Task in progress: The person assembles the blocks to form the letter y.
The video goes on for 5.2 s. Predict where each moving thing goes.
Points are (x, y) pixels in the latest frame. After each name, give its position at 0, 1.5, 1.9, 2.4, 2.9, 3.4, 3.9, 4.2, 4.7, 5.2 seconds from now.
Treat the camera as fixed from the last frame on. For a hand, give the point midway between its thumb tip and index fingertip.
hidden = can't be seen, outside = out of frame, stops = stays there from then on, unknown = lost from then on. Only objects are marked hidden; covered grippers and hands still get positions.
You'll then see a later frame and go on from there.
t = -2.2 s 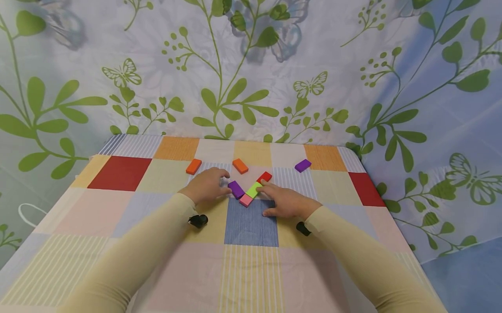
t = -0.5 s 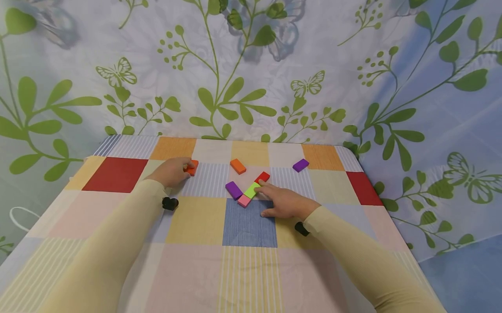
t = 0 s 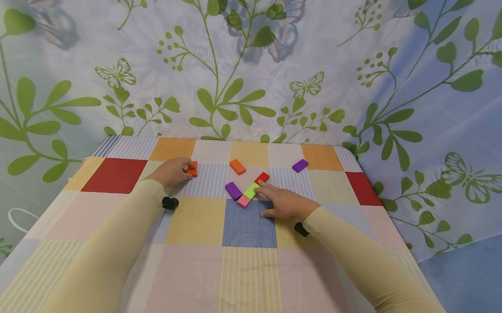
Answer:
orange block: (192, 169) (193, 169) (193, 170) (193, 170) (201, 171) (213, 173) (219, 174) (221, 176) stops
left hand: (195, 174) (195, 174) (194, 174) (195, 175) (204, 177) (215, 179) (222, 181) stops

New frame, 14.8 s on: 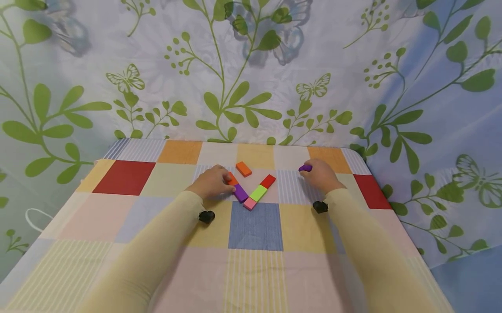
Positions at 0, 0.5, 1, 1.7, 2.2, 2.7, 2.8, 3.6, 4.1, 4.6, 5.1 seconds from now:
purple block: (306, 168) (305, 168) (295, 172) (258, 202) (243, 218) (239, 223) (239, 222) (238, 219) (238, 218) stops
right hand: (306, 171) (309, 171) (300, 175) (263, 206) (249, 224) (244, 230) (244, 231) (244, 236) stops

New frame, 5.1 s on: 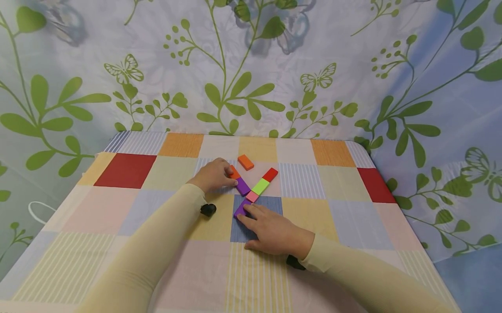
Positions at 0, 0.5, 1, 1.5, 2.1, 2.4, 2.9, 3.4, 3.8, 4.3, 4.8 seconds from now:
left hand: (237, 182) (236, 182) (237, 181) (236, 182) (236, 182) (237, 182) (237, 182) (238, 179) (243, 168) (249, 167) (249, 166)

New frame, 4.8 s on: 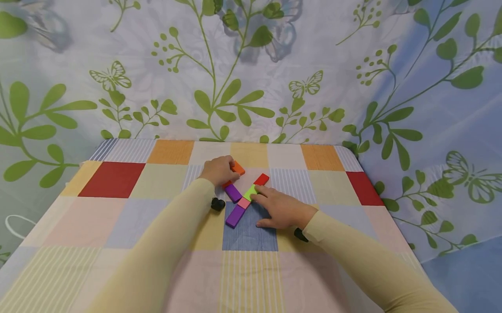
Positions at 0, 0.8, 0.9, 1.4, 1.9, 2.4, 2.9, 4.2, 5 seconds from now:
orange block: (238, 168) (237, 167) (237, 166) (229, 173) (222, 196) (224, 222) (223, 235) (222, 235) hidden
left hand: (239, 172) (239, 170) (239, 169) (230, 178) (221, 200) (224, 224) (222, 237) (222, 237) unknown

